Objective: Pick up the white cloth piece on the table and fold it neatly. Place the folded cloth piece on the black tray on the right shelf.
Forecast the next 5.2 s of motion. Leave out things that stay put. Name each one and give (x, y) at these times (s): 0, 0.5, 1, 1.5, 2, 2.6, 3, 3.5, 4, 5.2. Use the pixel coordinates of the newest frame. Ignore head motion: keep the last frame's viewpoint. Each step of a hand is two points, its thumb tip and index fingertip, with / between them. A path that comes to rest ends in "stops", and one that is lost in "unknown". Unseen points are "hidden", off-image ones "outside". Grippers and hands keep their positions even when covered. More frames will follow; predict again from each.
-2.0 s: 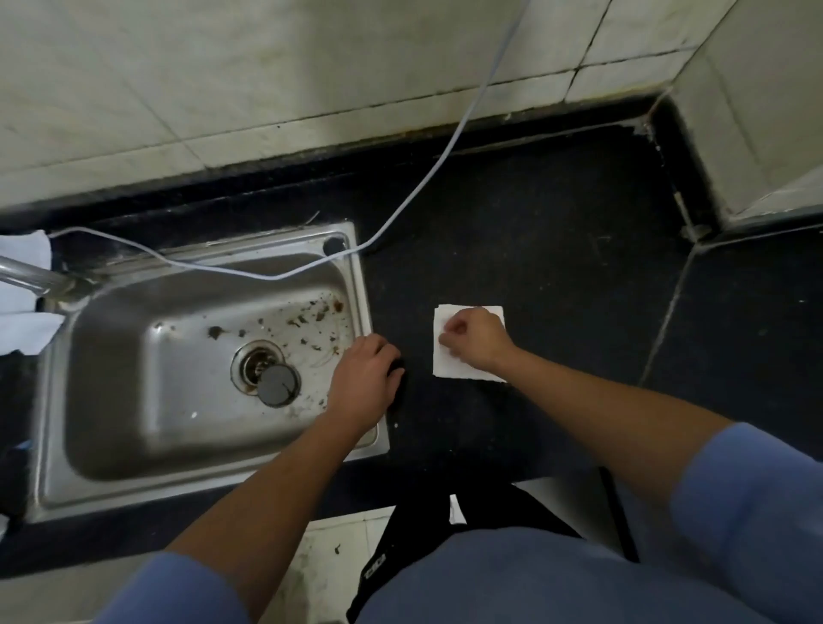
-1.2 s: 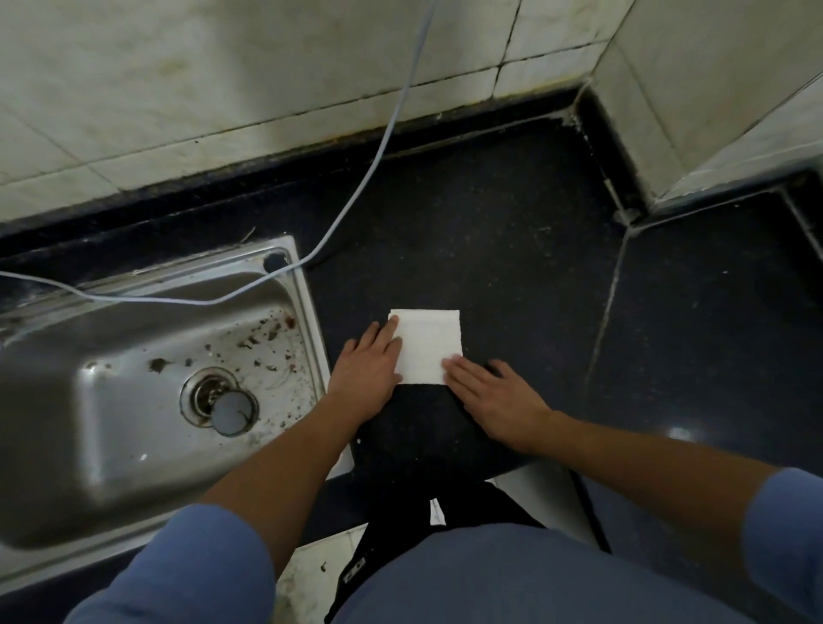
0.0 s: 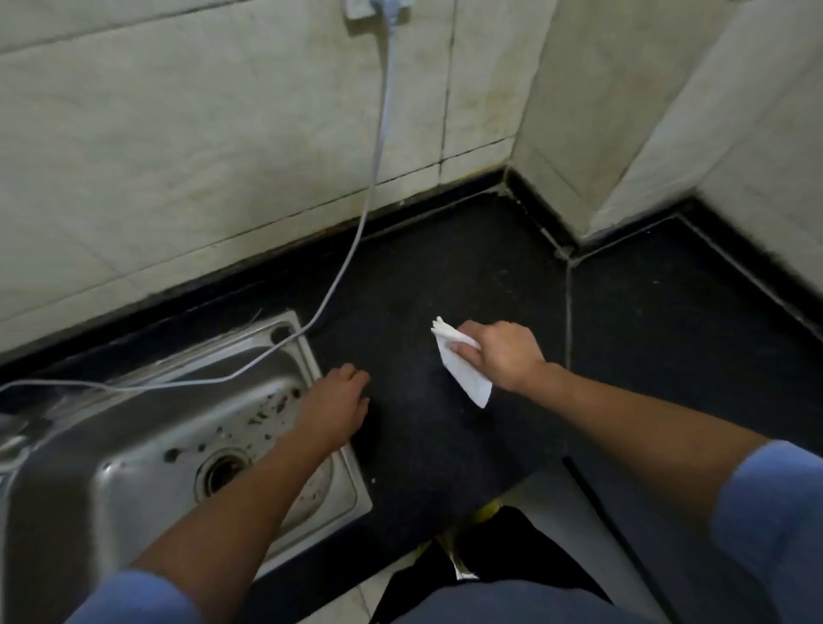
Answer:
white cloth: (462, 363) (735, 470) outside hidden hidden hidden hidden hidden hidden hidden
left hand: (369, 394)/(369, 375) (594, 405)/(598, 384) outside unknown
right hand: (453, 341)/(463, 338) (766, 469)/(769, 462) outside unknown

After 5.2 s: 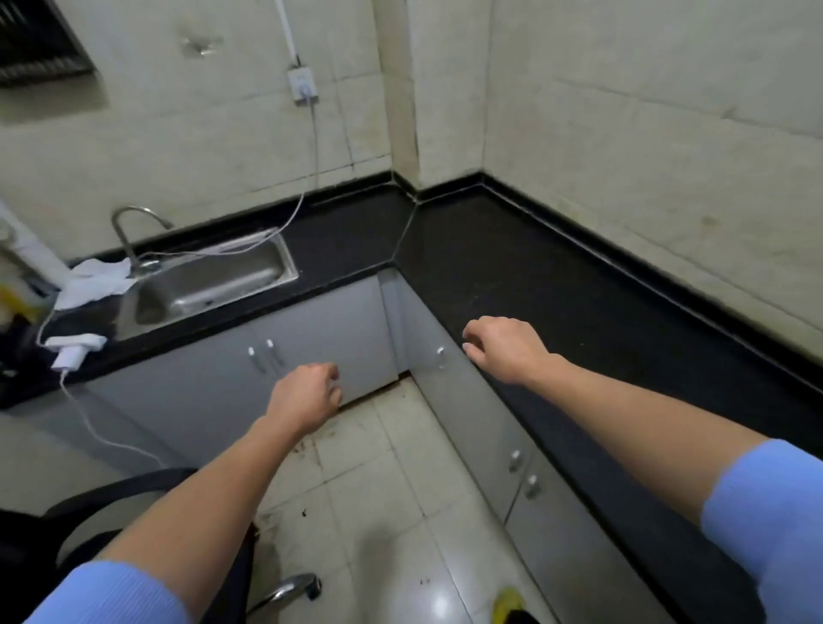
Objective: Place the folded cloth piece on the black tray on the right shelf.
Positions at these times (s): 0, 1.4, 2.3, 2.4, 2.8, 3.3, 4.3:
white cloth: (87, 291) (87, 291) (87, 291) (87, 291) (87, 292) (109, 269) (310, 203)
left hand: (337, 381)/(337, 369) (171, 279)/(168, 281) (109, 285)/(106, 289) (103, 285)/(101, 288) (101, 295)/(100, 299) (94, 268)/(94, 267) (301, 198)/(302, 196)
right hand: (464, 339)/(464, 333) (232, 240)/(232, 241) (173, 264)/(175, 265) (171, 268)/(173, 269) (180, 278)/(186, 282) (187, 267)/(192, 271) (347, 231)/(351, 232)

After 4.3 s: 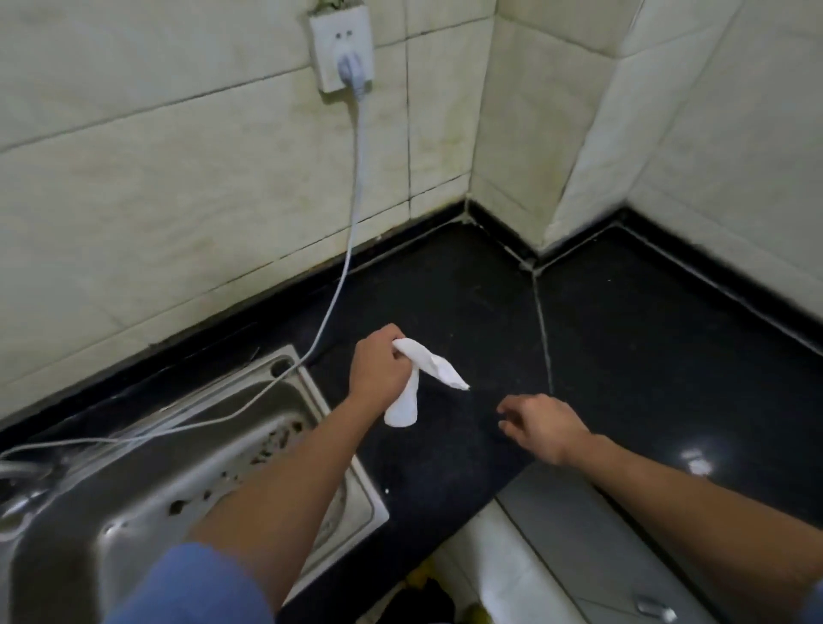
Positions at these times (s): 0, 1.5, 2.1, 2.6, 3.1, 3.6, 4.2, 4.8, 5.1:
white cloth: (418, 371) (450, 412) (438, 377) (437, 384) (437, 411) (430, 401) (422, 397) (424, 402) (444, 392)
left hand: (394, 358)/(401, 358) (392, 418)/(392, 429) (418, 407)/(417, 402) (434, 450)/(433, 448) (408, 479)/(417, 478) (363, 416)/(369, 409) (395, 422)/(396, 419) (389, 449)/(380, 425) (413, 438)/(403, 410)
right hand: (500, 420)/(496, 408) (461, 369)/(467, 362) (479, 369)/(475, 356) (499, 418)/(491, 409) (519, 451)/(518, 448) (463, 353)/(456, 351) (453, 392)/(449, 391) (469, 379)/(479, 370) (485, 365)/(490, 366)

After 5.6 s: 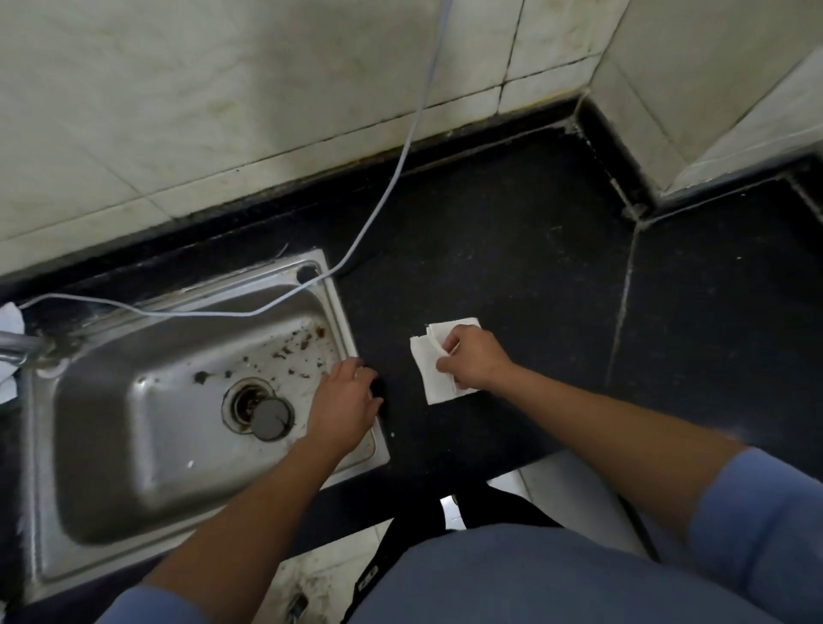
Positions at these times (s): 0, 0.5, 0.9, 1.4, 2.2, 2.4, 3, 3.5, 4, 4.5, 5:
white cloth: (445, 362) (443, 362) (452, 361) (451, 365) (566, 404) (672, 483) outside outside hidden hidden hidden
left hand: (377, 400)/(373, 377) (412, 390)/(410, 363) (428, 391)/(423, 345) (375, 401)/(369, 374) (440, 357)/(443, 333) (515, 375)/(521, 350) outside outside unknown
right hand: (440, 366)/(446, 359) (458, 357)/(454, 342) (475, 377)/(476, 328) (449, 356)/(439, 319) (546, 368)/(574, 369) (658, 428)/(676, 430) outside unknown

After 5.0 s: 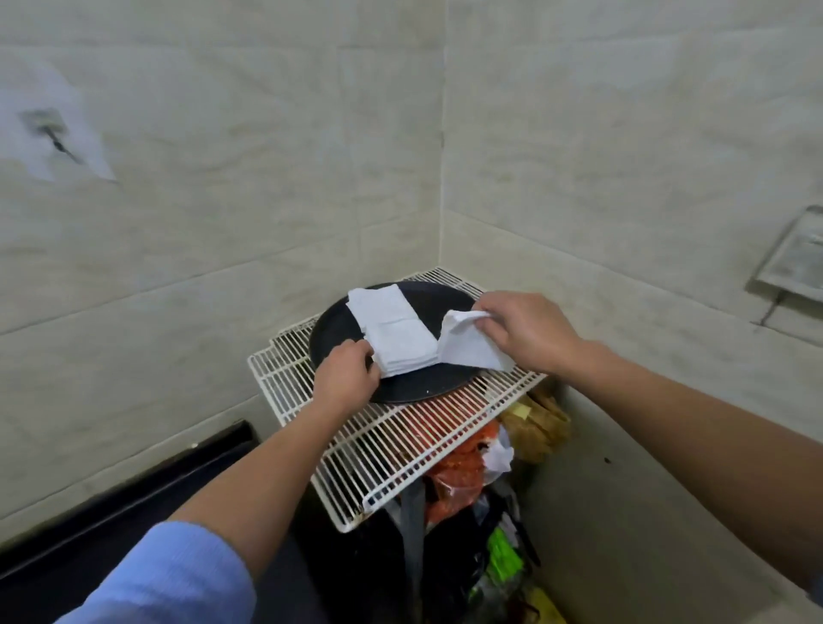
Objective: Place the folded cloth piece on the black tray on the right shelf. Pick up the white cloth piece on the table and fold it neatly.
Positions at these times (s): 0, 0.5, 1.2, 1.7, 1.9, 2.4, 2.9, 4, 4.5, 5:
white cloth: (471, 341) (393, 290) (378, 296) (381, 301) (383, 296) hidden hidden hidden hidden hidden
left hand: (375, 361)/(371, 360) (358, 358)/(352, 354) (355, 361)/(350, 359) (322, 365)/(314, 358) (227, 458)/(220, 455) unknown
right hand: (478, 315)/(473, 314) (389, 274)/(394, 278) (363, 307)/(354, 279) (344, 295)/(339, 277) (263, 334)/(257, 325) outside unknown

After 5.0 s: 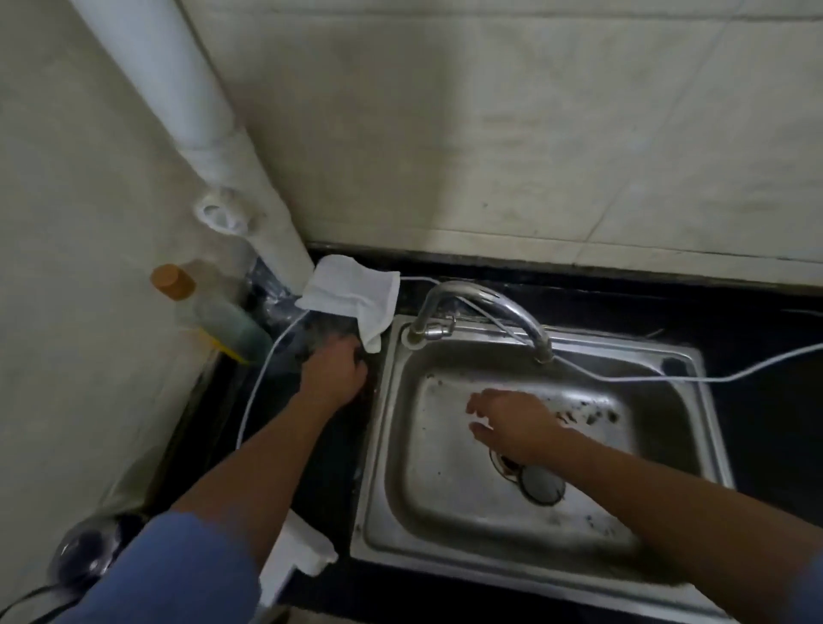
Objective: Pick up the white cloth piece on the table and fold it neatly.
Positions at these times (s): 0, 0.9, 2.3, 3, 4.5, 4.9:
white cloth: (352, 291) (368, 327) outside outside outside outside
left hand: (362, 362)/(356, 354) (355, 322)/(355, 311) outside (816, 583)/(812, 582) (821, 608)/outside outside/(818, 605)
right hand: (468, 419)/(463, 404) (490, 434)/(491, 425) outside outside outside outside

